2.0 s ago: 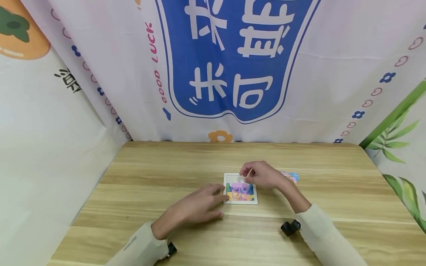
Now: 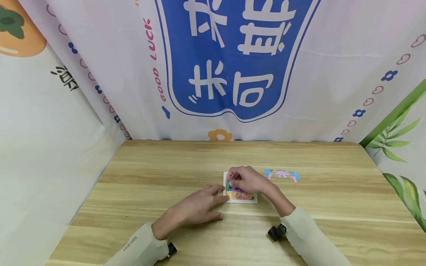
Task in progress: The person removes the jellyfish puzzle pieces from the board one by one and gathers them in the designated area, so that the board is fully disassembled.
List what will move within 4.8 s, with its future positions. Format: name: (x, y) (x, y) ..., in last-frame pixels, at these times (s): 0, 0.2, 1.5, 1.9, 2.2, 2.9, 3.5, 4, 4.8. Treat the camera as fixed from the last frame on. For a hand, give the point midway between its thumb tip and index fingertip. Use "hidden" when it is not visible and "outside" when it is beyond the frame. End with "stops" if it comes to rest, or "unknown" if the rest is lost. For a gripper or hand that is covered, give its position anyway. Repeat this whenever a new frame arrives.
green and purple puzzle piece: (231, 186) (232, 185) (255, 182) (261, 181) (267, 183) (271, 183) (270, 184) (270, 184) hidden
right hand: (225, 182) (226, 180) (250, 178) (256, 177) (261, 179) (265, 180) (264, 182) (261, 180) (245, 180)

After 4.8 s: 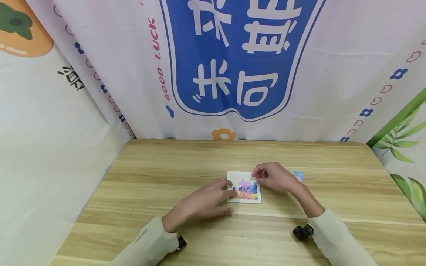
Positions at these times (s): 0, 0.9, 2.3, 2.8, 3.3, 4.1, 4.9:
pink-purple jellyfish tentacle puzzle piece: (244, 186) (244, 186) (243, 185) (244, 184) (248, 183) (265, 183) (277, 183)
right hand: (249, 179) (238, 184) (239, 183) (239, 180) (243, 179) (259, 178) (271, 178)

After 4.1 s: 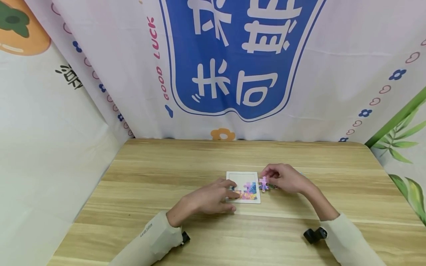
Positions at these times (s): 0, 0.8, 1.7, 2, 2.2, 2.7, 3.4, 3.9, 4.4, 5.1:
pink-purple jellyfish tentacle puzzle piece: (264, 183) (277, 183) (288, 184) stops
left hand: (232, 202) (232, 202) (232, 202) (232, 202) (232, 202) (232, 202) (233, 202) (239, 202) (242, 201) (241, 200)
right hand: (258, 178) (270, 178) (282, 179) (281, 181) (281, 184) (281, 183) (273, 181) (259, 182) (250, 182) (247, 187)

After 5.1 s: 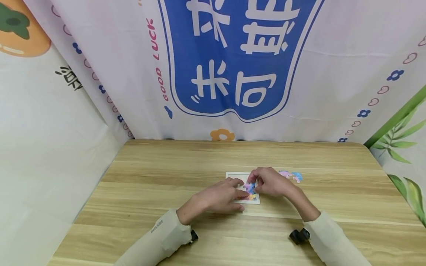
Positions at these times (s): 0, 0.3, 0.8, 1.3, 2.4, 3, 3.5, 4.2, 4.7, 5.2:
purple and blue puzzle piece: (250, 188) (250, 187) (250, 186) (253, 186) (274, 185) (288, 185) (297, 185) stops
right hand: (246, 187) (246, 187) (246, 184) (249, 182) (269, 181) (282, 180) (290, 180) (292, 183) stops

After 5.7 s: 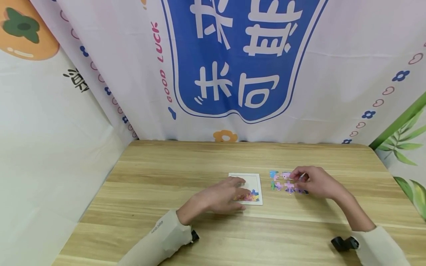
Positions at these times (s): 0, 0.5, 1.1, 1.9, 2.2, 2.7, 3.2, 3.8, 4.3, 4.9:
yellow-orange corner puzzle piece: hidden hidden (235, 196) (235, 196) (235, 196) (235, 196) (235, 196) (235, 195) (234, 195) (245, 195)
left hand: (241, 200) (233, 204) (226, 208) stops
right hand: (286, 183) (270, 184) (262, 185) (247, 186) (241, 188) (234, 191) (230, 194) (231, 192) (230, 190) (240, 189)

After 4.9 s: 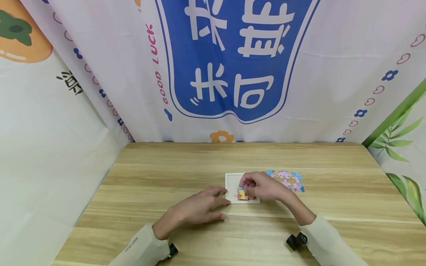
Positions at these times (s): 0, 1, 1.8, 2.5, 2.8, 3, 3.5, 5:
yellow-orange corner puzzle piece: (242, 194) (263, 195) (273, 197) (274, 198) (273, 198) (274, 199) (274, 199) hidden
right hand: (237, 189) (257, 189) (266, 191) (267, 196) (267, 196) (267, 195) (259, 193) (237, 193)

